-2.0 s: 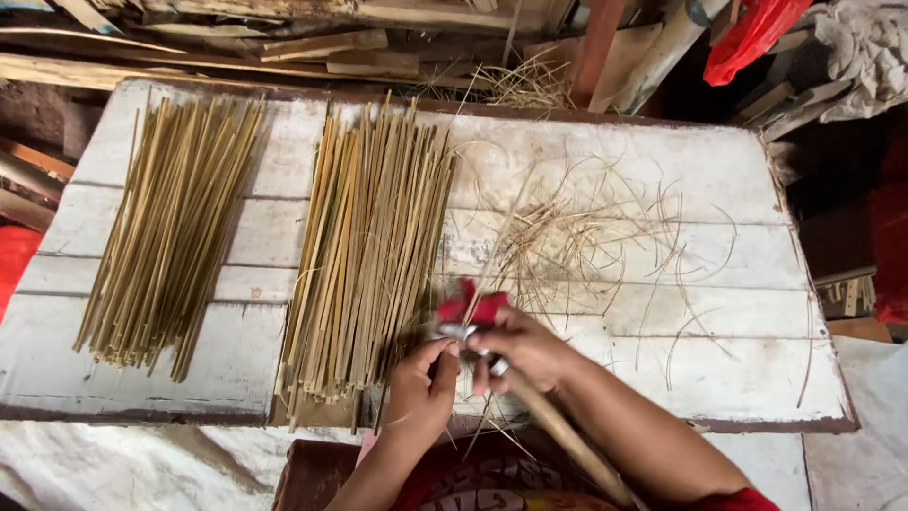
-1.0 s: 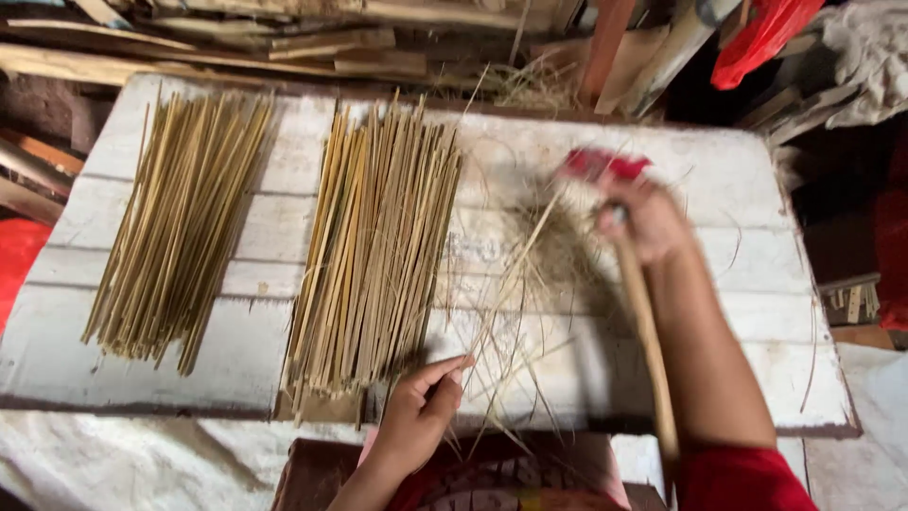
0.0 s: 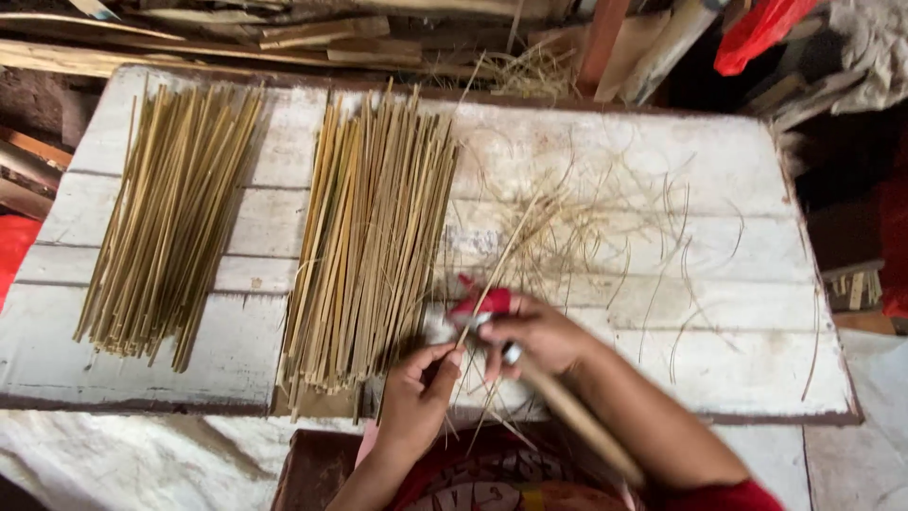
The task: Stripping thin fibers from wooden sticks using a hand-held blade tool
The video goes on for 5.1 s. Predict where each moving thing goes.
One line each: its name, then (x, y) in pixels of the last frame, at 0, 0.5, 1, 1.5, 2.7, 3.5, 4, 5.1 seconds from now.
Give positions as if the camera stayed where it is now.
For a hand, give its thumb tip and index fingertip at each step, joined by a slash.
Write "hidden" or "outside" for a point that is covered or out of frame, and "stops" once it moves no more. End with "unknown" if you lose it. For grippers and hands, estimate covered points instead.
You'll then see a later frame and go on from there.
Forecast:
knife with long wooden handle: (560, 403) (587, 376) (652, 311) (641, 324) (565, 384) (553, 401) (557, 412) (568, 406)
thin bamboo stick: (495, 278) (491, 263) (508, 276) (516, 281) (457, 284) (510, 245) (512, 258) (492, 294)
left hand: (457, 357)/(464, 344) (457, 354)/(456, 333) (457, 376)/(459, 359) (460, 375)/(462, 367) (447, 330)/(447, 310) (460, 333)/(466, 322) (458, 346)/(461, 333) (467, 350)/(477, 337)
right hand: (480, 332)/(456, 314) (526, 272)/(500, 242) (616, 188)/(591, 171) (581, 209)/(581, 220) (518, 283)/(486, 256) (472, 320)/(459, 318) (472, 333)/(453, 324) (505, 322)/(506, 322)

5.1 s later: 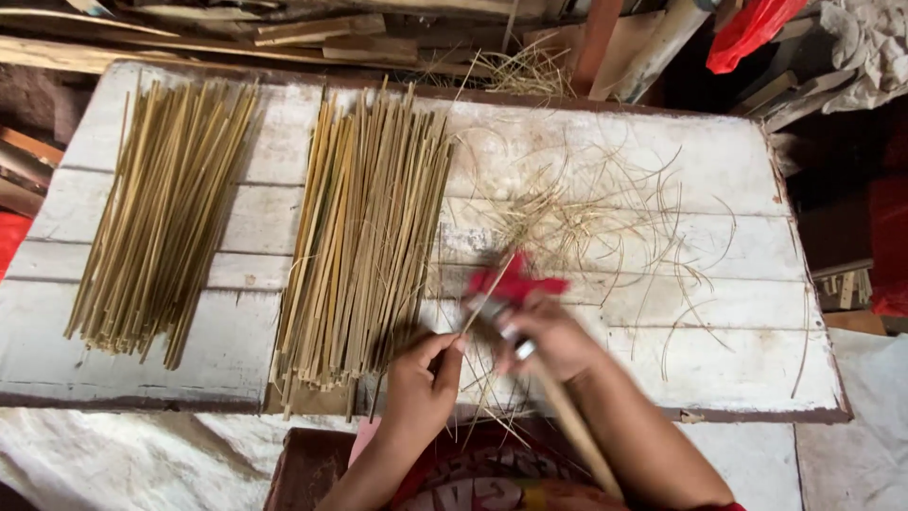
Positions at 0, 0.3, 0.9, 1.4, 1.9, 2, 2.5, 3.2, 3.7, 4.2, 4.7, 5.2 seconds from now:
knife with long wooden handle: (560, 406) (600, 359) (615, 360) (610, 392) (626, 372) (622, 367) (571, 382) (633, 326) (632, 327) (627, 328) (605, 352) (623, 320)
thin bamboo stick: (485, 295) (473, 336) hidden hidden (510, 271) (523, 271) (488, 291) (508, 277) stops
left hand: (460, 350)/(471, 337) (466, 357)/(473, 347) (457, 313)/(468, 322) (378, 269)/(389, 253) (381, 327)/(350, 290) (445, 326)/(439, 284) (457, 333)/(462, 318) (461, 361)/(467, 348) (459, 363)/(467, 351) (457, 370)/(467, 343) (462, 366)/(469, 343) (459, 367)/(478, 359)
right hand: (498, 322)/(499, 323) (555, 253)/(541, 239) (581, 245)/(558, 215) (596, 273)/(562, 255) (594, 257)/(579, 249) (584, 258)/(577, 260) (501, 287)/(479, 266) (581, 201)/(556, 182) (583, 212)/(560, 187) (578, 212)/(562, 201) (540, 249)/(519, 234) (591, 197)/(568, 181)

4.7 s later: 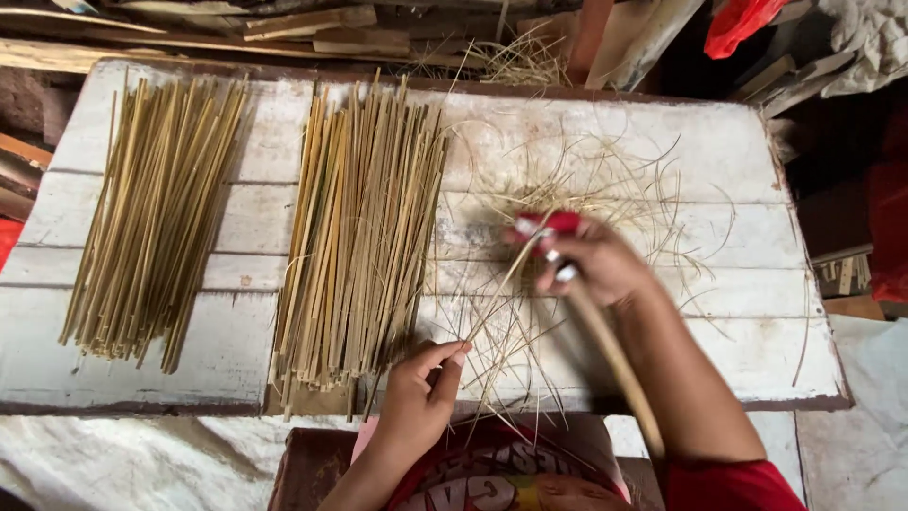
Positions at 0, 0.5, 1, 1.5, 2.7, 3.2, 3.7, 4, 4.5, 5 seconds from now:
knife with long wooden handle: (606, 345) (623, 313) (589, 362) (598, 344) (566, 398) (586, 365) (596, 358) (574, 363) (602, 347) (605, 357)
thin bamboo stick: (505, 281) (508, 278) (498, 279) (498, 281) (477, 306) (459, 329) (403, 379) (407, 366) (407, 363) (385, 319)
left hand: (462, 362)/(469, 338) (460, 363)/(478, 355) (456, 357)/(469, 348) (453, 355)/(470, 340) (455, 352)/(465, 337) (455, 345)/(460, 336) (442, 339)/(443, 335) (448, 329)/(449, 325) (450, 326)/(450, 329) (452, 306)/(452, 303)
right hand: (539, 243)/(518, 227) (590, 189)/(567, 173) (517, 263)/(490, 264) (529, 248)/(493, 219) (491, 315)/(465, 299) (525, 258)/(504, 244) (546, 252)/(526, 222) (517, 268)/(499, 247) (554, 234)/(545, 210) (569, 242)/(555, 225)

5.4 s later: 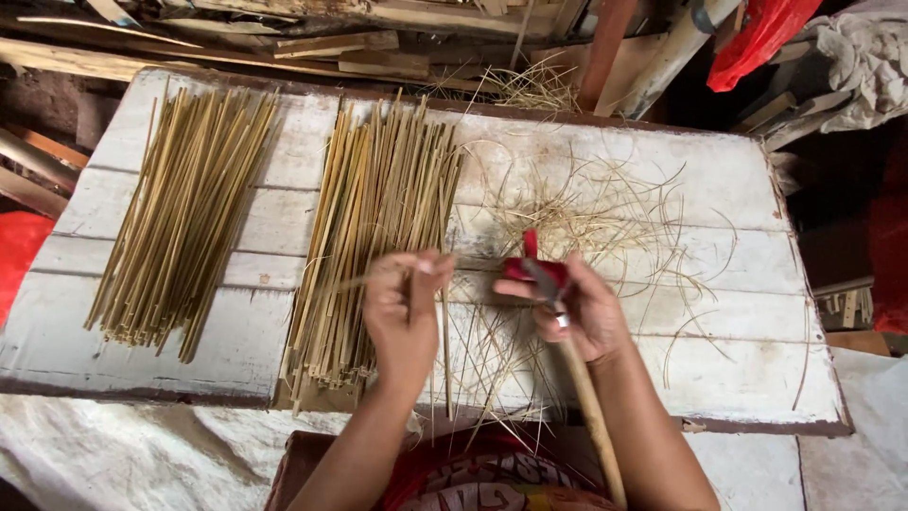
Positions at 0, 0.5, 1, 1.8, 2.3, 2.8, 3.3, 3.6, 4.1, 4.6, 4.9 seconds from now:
knife with long wooden handle: (586, 390) (574, 404) (630, 350) (575, 391) (587, 377) (547, 408) (589, 378) (551, 401) (580, 369) (477, 286) (429, 301)
thin bamboo stick: (380, 275) (503, 292) (494, 281) (498, 292) (478, 308) (419, 371) (444, 344) (431, 350) (437, 342) (283, 197) (270, 213)
left hand: (431, 265)/(430, 258) (451, 350)/(458, 349) (436, 354)/(437, 331) (444, 348)/(447, 334) (441, 340)/(438, 309) (460, 333)/(464, 327) (482, 324)/(479, 299) (466, 326)/(466, 311) (451, 331)/(444, 303) (248, 284)/(253, 289) (212, 270)/(214, 271)
right hand: (575, 252)/(515, 265) (498, 306)/(488, 302) (590, 231)/(585, 197) (510, 300)/(498, 284) (533, 268)/(523, 272) (478, 329)/(472, 329) (540, 278)/(528, 263) (484, 318)/(480, 311) (529, 264)/(510, 239) (398, 180)/(380, 165) (323, 215)/(308, 200)

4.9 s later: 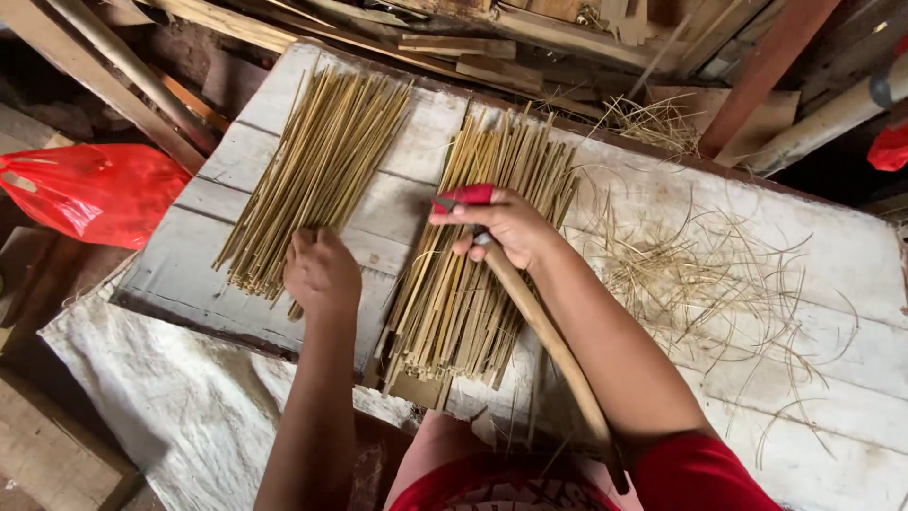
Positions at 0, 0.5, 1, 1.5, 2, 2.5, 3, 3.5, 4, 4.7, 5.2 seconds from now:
knife with long wooden handle: (541, 324) (671, 375) (763, 466) (785, 485) (797, 496) (731, 474) (772, 407) (722, 448) (689, 465) (779, 417) (781, 408)
thin bamboo stick: (398, 201) (371, 218) stops
thin bamboo stick: (539, 362) (545, 316) hidden hidden hidden (672, 345) (663, 288) (615, 336) (626, 305) (624, 295) (633, 320)
clump of curly fiber shavings: (667, 277) (667, 277) (689, 279) (727, 263) (710, 196) (676, 133) stops
left hand: (332, 242)/(333, 244) (562, 376)/(548, 371) (613, 339)/(609, 338) (638, 324)/(627, 315) (599, 269)/(593, 271) (609, 393)/(612, 369) (590, 358)/(593, 343) (573, 394)/(574, 381) (563, 385)/(573, 378) (559, 370)/(562, 362) (560, 392)/(559, 381)
right hand: (458, 216)/(444, 198) (641, 258)/(625, 238) (759, 345)/(746, 310) (789, 365)/(774, 326) (805, 372)/(796, 334) (712, 354)/(684, 322) (730, 264)/(715, 245) (662, 328)/(639, 312) (619, 363)/(587, 339) (757, 273)/(739, 251) (738, 268)/(714, 258)

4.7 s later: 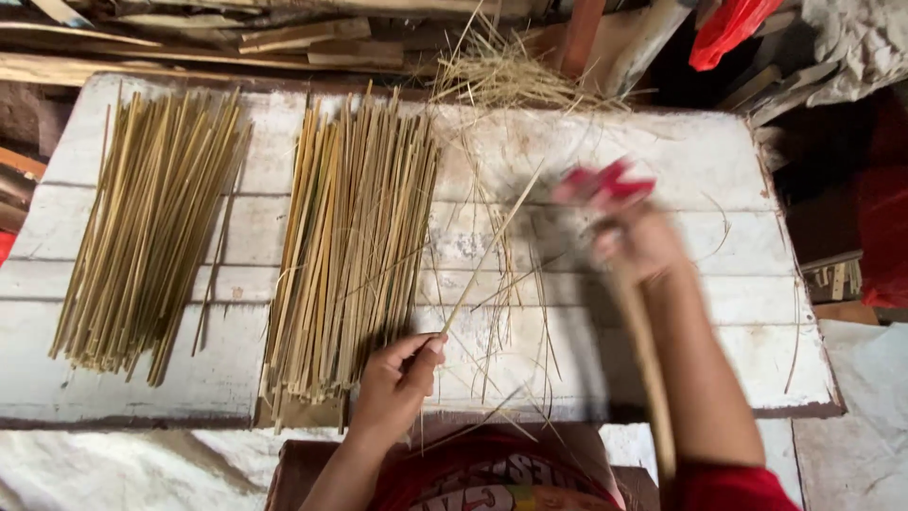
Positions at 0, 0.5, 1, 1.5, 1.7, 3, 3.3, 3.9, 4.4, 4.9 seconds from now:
knife with long wooden handle: (640, 326) (629, 321) (568, 383) (541, 415) (551, 389) (557, 401) (641, 317) (614, 329) (607, 326) (605, 337)
thin bamboo stick: (491, 251) (504, 274) (491, 257) (494, 248) (491, 256) (500, 275) (506, 276) (500, 273) (489, 281) (489, 278)
left hand: (436, 347)/(446, 335) (442, 367)/(447, 355) (440, 366)/(444, 349) (442, 358)/(443, 336) (439, 360)/(441, 342) (442, 373)/(443, 357) (440, 375)/(441, 360) (445, 371)/(445, 363) (430, 377)/(430, 376) (423, 371)/(421, 355)
right hand: (592, 198)/(576, 180) (564, 200)/(544, 195) (481, 302)/(473, 302) (458, 325)/(434, 294) (475, 307)/(449, 297) (480, 325)/(457, 308) (616, 183)/(594, 164) (558, 210)/(534, 199) (554, 210)/(535, 181) (546, 223)/(526, 196)

